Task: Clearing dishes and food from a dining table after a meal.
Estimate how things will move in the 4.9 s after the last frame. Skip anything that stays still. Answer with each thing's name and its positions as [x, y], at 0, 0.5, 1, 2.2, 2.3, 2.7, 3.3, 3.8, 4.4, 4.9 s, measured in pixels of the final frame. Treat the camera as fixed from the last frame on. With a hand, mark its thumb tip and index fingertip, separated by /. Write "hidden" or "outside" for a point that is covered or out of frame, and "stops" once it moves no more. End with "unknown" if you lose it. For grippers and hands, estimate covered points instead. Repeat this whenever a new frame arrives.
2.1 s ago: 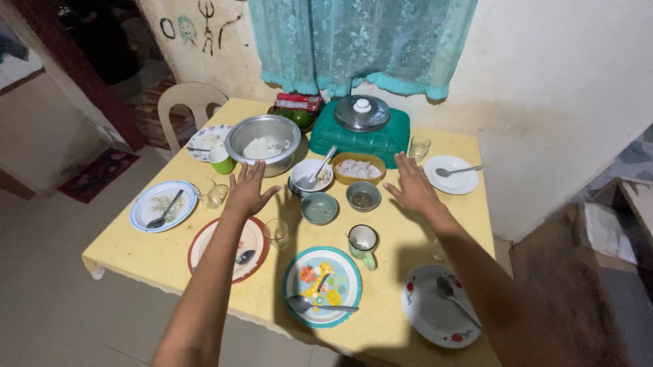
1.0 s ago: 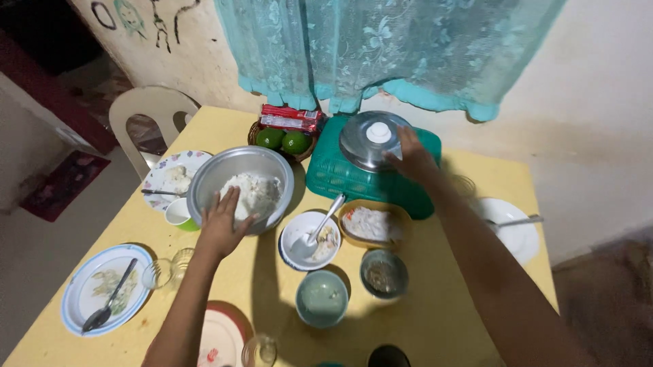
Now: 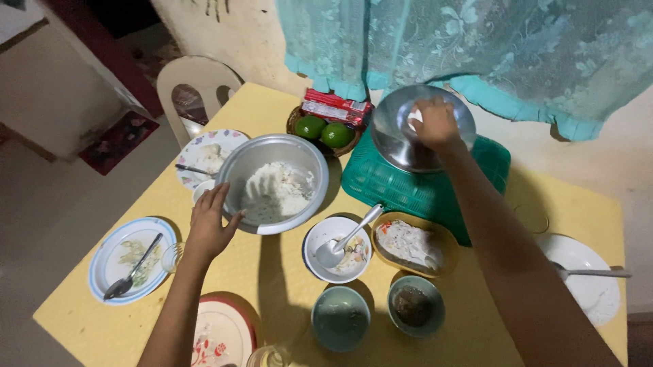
steel pot lid with white knob: [421, 127] [311, 145] [279, 171] [281, 176] stops
white bowl with serving spoon: [337, 249] [337, 249] [337, 249] [337, 249] [337, 249] [337, 249] [350, 250] [315, 268] [287, 300] [289, 293]
left hand: [243, 215]/[227, 182] [207, 227]/[189, 196] [184, 240]/[167, 209] [244, 265]/[239, 243] [260, 270]/[255, 247] [315, 268]/[302, 247] [327, 262]/[321, 255] [292, 286]/[285, 271] [267, 321]/[258, 305] [270, 317]/[255, 303]
right hand: [411, 121]/[414, 110] [299, 140]/[300, 129] [267, 169]/[267, 155] [339, 200]/[339, 184] [360, 211]/[358, 196] [382, 247]/[384, 246] [374, 253]/[376, 252] [346, 267]/[350, 263] [322, 294]/[324, 291] [358, 282]/[353, 273]

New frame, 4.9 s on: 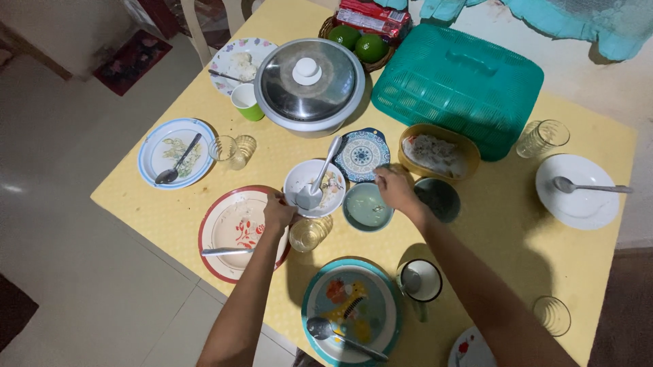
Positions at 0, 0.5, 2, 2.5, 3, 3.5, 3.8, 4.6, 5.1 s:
gray-green bowl with broth residue: [367, 207] [372, 203] [318, 190] [320, 201] stops
yellow oval dish of food: [439, 153] [439, 153] [439, 153] [439, 153] [439, 153] [434, 154] [440, 156] [398, 150] [391, 152]
blue patterned saucer: [362, 155] [362, 155] [362, 155] [362, 155] [362, 155] [363, 154] [363, 158] [376, 174] [399, 177]
left hand: [296, 208]/[283, 197] [291, 205]/[285, 202] [287, 206]/[286, 197] [284, 200]/[282, 193] [342, 154]/[342, 142] [376, 171]/[350, 156] [372, 177]/[340, 163] [380, 188]/[382, 184] [362, 186]/[370, 175]
right hand: [377, 178]/[373, 171] [389, 187]/[381, 184] [344, 176]/[349, 174] [340, 185]/[341, 185] [449, 141]/[452, 145] [468, 158]/[473, 158] [477, 162]/[482, 153] [439, 135]/[432, 125] [425, 130]/[420, 119]

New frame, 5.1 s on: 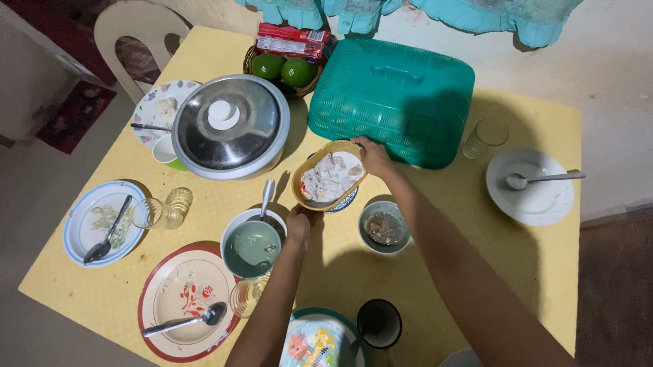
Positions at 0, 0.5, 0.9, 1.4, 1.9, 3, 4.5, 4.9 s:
gray-green bowl with brown sauce: [385, 226] [385, 226] [385, 220] [379, 204] stops
teal plastic food cover: [392, 100] [392, 100] [392, 100] [392, 100] [392, 100] [395, 92] [361, 54] [369, 109]
left hand: [307, 215]/[314, 202] [330, 228]/[332, 217] [358, 229]/[364, 219] [362, 220]/[365, 205] [344, 210]/[349, 199] [318, 132]/[322, 126] [291, 148]/[294, 139] [255, 176]/[259, 168]
right hand: [360, 148]/[353, 138] [392, 175]/[391, 169] [410, 215]/[407, 206] [405, 205]/[398, 195] [412, 173]/[418, 177] [410, 68]/[411, 54] [405, 39]/[411, 21] [421, 94]/[431, 77]

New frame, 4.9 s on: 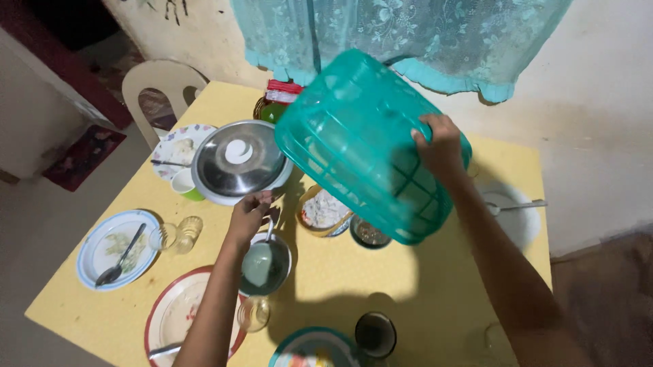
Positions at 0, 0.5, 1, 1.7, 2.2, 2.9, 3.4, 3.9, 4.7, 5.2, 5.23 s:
teal plastic food cover: [369, 145] [385, 200] [380, 220] [369, 226] [362, 224] [367, 219] stops
left hand: [266, 202]/[270, 195] [252, 232]/[256, 223] [249, 246]/[254, 236] [248, 252]/[253, 241] [250, 253]/[255, 243] [248, 268]/[253, 257] [264, 327]/[269, 309] outside outside [486, 365]/[469, 346] [484, 364]/[467, 345]
right hand: [414, 133]/[421, 119] [407, 190]/[411, 177] [394, 206]/[396, 195] [377, 207]/[379, 196] [370, 208]/[372, 196] [384, 223]/[387, 206] [423, 305]/[420, 285] outside outside [587, 274]/[578, 263] [581, 268]/[572, 257]

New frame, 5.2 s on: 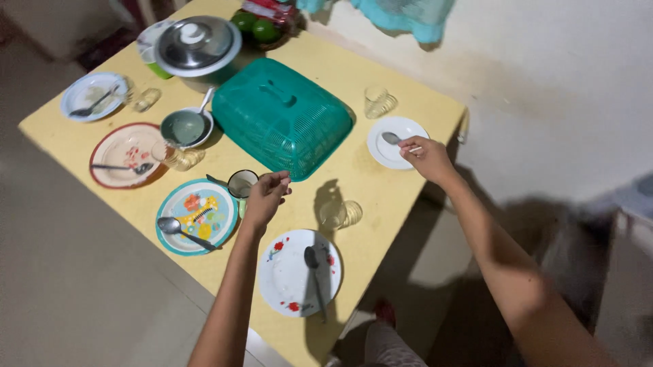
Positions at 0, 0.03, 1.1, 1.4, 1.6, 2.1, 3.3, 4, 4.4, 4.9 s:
metal spoon: [399, 142] [399, 142] [399, 142] [393, 135] [393, 131] [330, 173] [288, 260] [310, 256] stops
left hand: [287, 180]/[288, 174] [288, 181]/[288, 175] [293, 211]/[286, 208] [292, 210]/[285, 205] [289, 212]/[283, 207] [323, 228]/[317, 223] [296, 275]/[286, 277] [356, 148]/[347, 139] [369, 160]/[352, 154] [373, 155]/[361, 150]
right hand: [402, 152]/[401, 146] [401, 149]/[401, 143] [409, 134]/[408, 121] [413, 140]/[416, 134] [411, 136]/[412, 136] [356, 181]/[352, 182] [363, 217]/[360, 217] [417, 122]/[416, 117] [409, 130]/[410, 123] [410, 128]/[411, 125]

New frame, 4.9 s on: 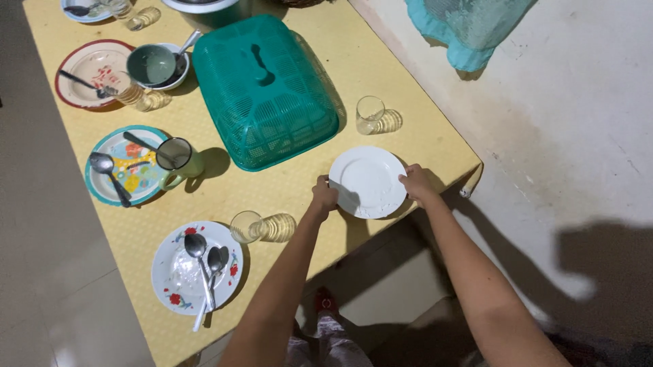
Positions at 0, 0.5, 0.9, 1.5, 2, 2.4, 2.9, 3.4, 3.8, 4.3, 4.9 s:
plain white plate: [367, 181] [320, 169] [186, 210] [132, 241] [134, 250] [148, 257] [150, 258] [166, 259] stops
white plate with red flowers: [197, 267] [197, 267] [197, 267] [197, 267] [197, 267] [197, 267] [236, 275] [251, 284] [238, 291] stops
left hand: [337, 191]/[331, 177] [271, 195]/[264, 175] [103, 255]/[100, 230] [42, 278]/[43, 259] [60, 268]/[63, 252] [75, 263]/[83, 248] [79, 265]/[86, 250] [100, 267]/[106, 252] [106, 266]/[111, 253] [69, 236]/[76, 225] [53, 223]/[63, 216]
right hand: [398, 176]/[404, 172] [356, 160]/[364, 149] [208, 205]/[220, 191] [151, 231]/[161, 220] [149, 244]/[157, 233] [198, 287]/[201, 280] [257, 299]/[263, 298] [273, 308]/[280, 308] [252, 306]/[270, 302] [118, 222]/[121, 217] [116, 193]/[125, 187]

